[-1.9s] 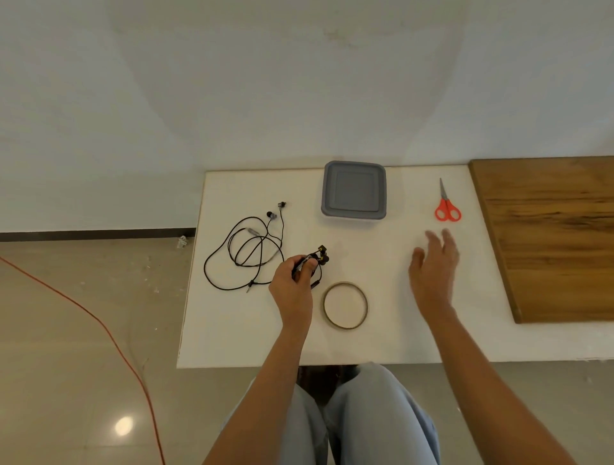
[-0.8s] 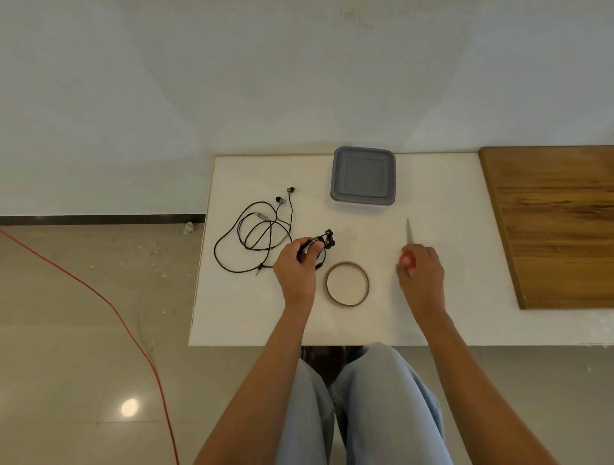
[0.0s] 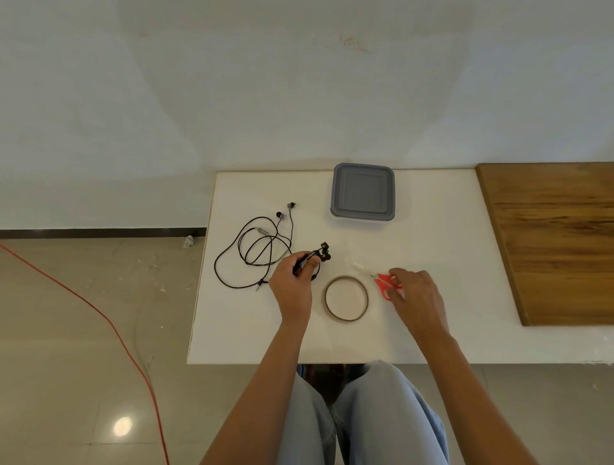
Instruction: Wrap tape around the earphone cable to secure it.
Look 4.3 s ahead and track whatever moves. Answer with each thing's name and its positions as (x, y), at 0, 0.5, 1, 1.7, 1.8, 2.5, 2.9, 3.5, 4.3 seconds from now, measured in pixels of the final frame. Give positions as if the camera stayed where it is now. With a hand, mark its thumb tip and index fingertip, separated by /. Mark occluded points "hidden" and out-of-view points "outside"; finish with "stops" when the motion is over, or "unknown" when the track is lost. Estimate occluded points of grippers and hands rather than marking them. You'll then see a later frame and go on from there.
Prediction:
red-handled scissors: (382, 281) (363, 283) (342, 285) (352, 285) (354, 283) (366, 285) (366, 290) (360, 289) (359, 286)
black earphones: (313, 260) (314, 264) (321, 272) (317, 267) (318, 267) (323, 272) (325, 277) (327, 282) (328, 285)
left hand: (314, 257)/(310, 254) (315, 255)/(315, 256) (321, 261)/(320, 266) (318, 256)/(318, 261) (319, 257)/(320, 263) (325, 253)/(327, 261) (329, 258)/(331, 267) (333, 265)/(336, 272) (334, 267)/(336, 274)
right hand: (389, 284)/(392, 274) (363, 303)/(363, 279) (352, 306)/(344, 279) (359, 304)/(351, 278) (360, 302)/(353, 276) (373, 304)/(363, 276) (373, 309)/(360, 282) (372, 303)/(355, 282) (369, 293)/(355, 280)

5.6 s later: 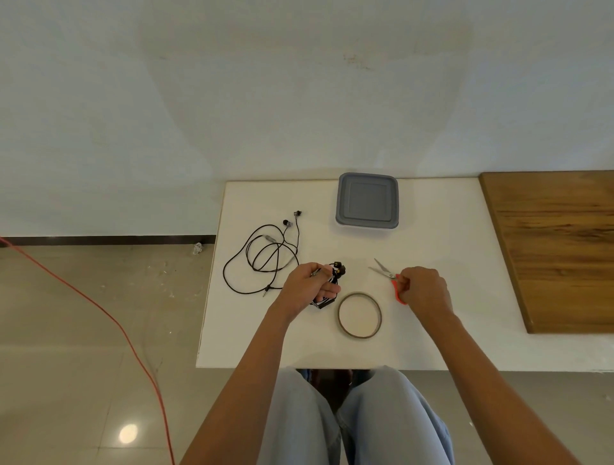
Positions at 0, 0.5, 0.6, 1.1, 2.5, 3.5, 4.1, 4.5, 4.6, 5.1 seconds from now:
black earphones: (328, 284) (324, 283) (320, 283) (313, 264) (361, 217) (378, 227) (384, 223) (343, 272) (337, 279) (329, 280)
left hand: (330, 266)/(333, 274) (325, 265)/(329, 274) (322, 264)/(326, 273) (314, 246)/(321, 255) (367, 217)/(372, 187) (364, 232)/(366, 223) (356, 225)/(356, 225) (331, 262)/(337, 244) (327, 270)/(339, 256) (307, 261)/(318, 252)
right hand: (403, 289)/(403, 295) (361, 296)/(353, 293) (363, 294)/(356, 292) (348, 265)/(349, 256) (362, 220)/(356, 212) (370, 224)/(362, 211) (360, 216)/(347, 219) (323, 254)/(332, 257) (320, 260)/(328, 262) (344, 259)/(351, 233)

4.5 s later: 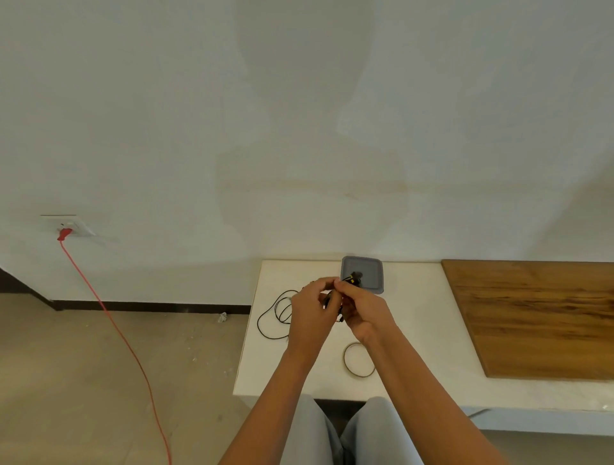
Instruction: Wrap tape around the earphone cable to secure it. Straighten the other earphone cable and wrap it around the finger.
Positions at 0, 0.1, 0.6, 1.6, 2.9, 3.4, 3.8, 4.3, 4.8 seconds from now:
black earphones: (342, 292) (340, 298) (336, 304) (330, 316) (319, 359) stops
black earphones with silver earbuds: (278, 313) (278, 313) (278, 313) (278, 313) (278, 313) (290, 312) (316, 301) (333, 300) (333, 317)
left hand: (337, 287)/(339, 279) (335, 292)/(341, 286) (324, 293)/(330, 289) (320, 304)/(321, 305) (291, 326)/(290, 318) (299, 322)/(297, 321) (313, 277)/(318, 285) (271, 240)/(287, 248) (339, 245)/(339, 279)
right hand: (333, 285)/(337, 287) (331, 290)/(335, 292) (343, 292)/(347, 281) (333, 308)/(335, 290) (329, 334)/(338, 330) (335, 329)/(334, 322) (322, 284)/(320, 275) (394, 269)/(390, 265) (358, 265)/(346, 262)

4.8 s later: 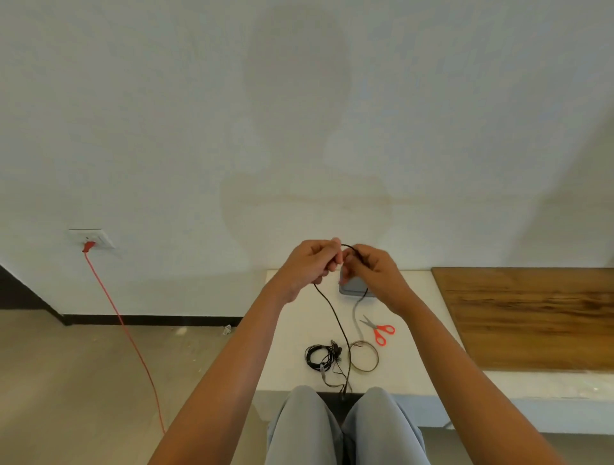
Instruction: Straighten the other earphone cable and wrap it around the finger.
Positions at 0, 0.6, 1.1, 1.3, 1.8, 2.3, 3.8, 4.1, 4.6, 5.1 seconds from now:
black earphones with silver earbuds: (334, 297) (361, 290) (344, 306) (343, 318) (341, 272) (330, 269) (332, 267) (320, 276) (337, 279) (325, 263)
left hand: (337, 237)/(338, 264) (348, 254)/(335, 238) (344, 265)/(349, 288) (324, 275)/(324, 296) (320, 250)/(324, 273) (304, 216)/(315, 226) (326, 240)/(330, 255) (323, 242)/(328, 257) (339, 265)/(350, 282) (329, 237)/(338, 251)
right hand: (353, 255)/(344, 253) (370, 217)/(349, 227) (387, 235)/(371, 237) (395, 251)/(386, 249) (369, 237)/(355, 241) (337, 279)/(336, 293) (336, 266)/(330, 275) (329, 295)/(327, 317) (353, 231)/(351, 240) (334, 294)/(336, 323)

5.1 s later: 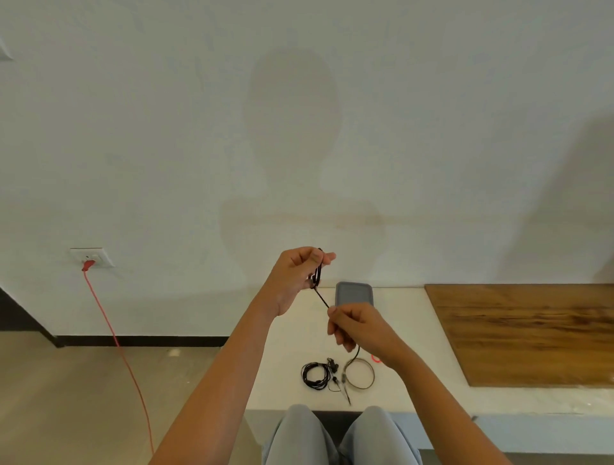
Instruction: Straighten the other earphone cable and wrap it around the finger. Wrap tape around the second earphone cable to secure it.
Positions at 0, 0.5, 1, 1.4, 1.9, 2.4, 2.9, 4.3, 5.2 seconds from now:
black earphones with silver earbuds: (318, 275) (334, 288) (316, 265) (324, 295) (331, 283) (318, 281) (332, 301) (333, 322) (318, 334)
left hand: (322, 253)/(331, 266) (333, 274)/(345, 284) (315, 240)/(321, 247) (331, 278)/(339, 295) (333, 263)/(342, 273) (318, 261)/(330, 269) (335, 282)/(345, 297) (335, 294)/(338, 316) (304, 324)/(313, 329)
right hand: (327, 307)/(330, 335) (338, 250)/(340, 260) (330, 306)/(324, 336) (341, 279)/(341, 293) (340, 272)/(334, 278) (330, 312)/(327, 334) (340, 270)/(338, 273) (338, 301)/(335, 307) (341, 379)/(353, 369)

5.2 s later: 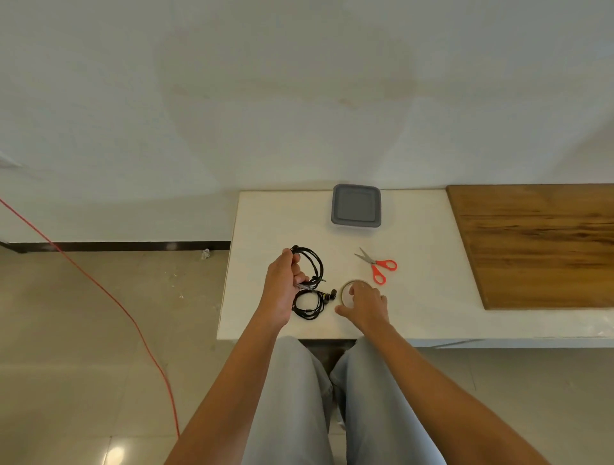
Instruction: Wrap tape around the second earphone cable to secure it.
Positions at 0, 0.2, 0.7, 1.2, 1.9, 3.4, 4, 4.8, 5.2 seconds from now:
roll of tape: (357, 295) (361, 291) (347, 258) (349, 232) (356, 230) (355, 226) (355, 239) (351, 223) (347, 237)
black earphones with silver earbuds: (308, 268) (304, 262) (306, 229) (311, 207) (309, 220) (321, 218) (330, 225) (332, 218) (323, 225)
left hand: (288, 254)/(301, 263) (288, 253)/(297, 259) (329, 232)/(322, 228) (340, 222)/(326, 216) (328, 182)/(331, 208) (354, 218)/(358, 213) (347, 234)/(355, 221) (342, 218)/(348, 205) (329, 224)/(344, 223)
right hand: (336, 307)/(351, 294) (348, 299)/(350, 285) (344, 274)/(358, 252) (346, 260)/(364, 231) (358, 269)/(372, 235) (365, 217)/(361, 193) (378, 201)/(368, 209) (369, 215)/(369, 204) (363, 216)/(362, 232)

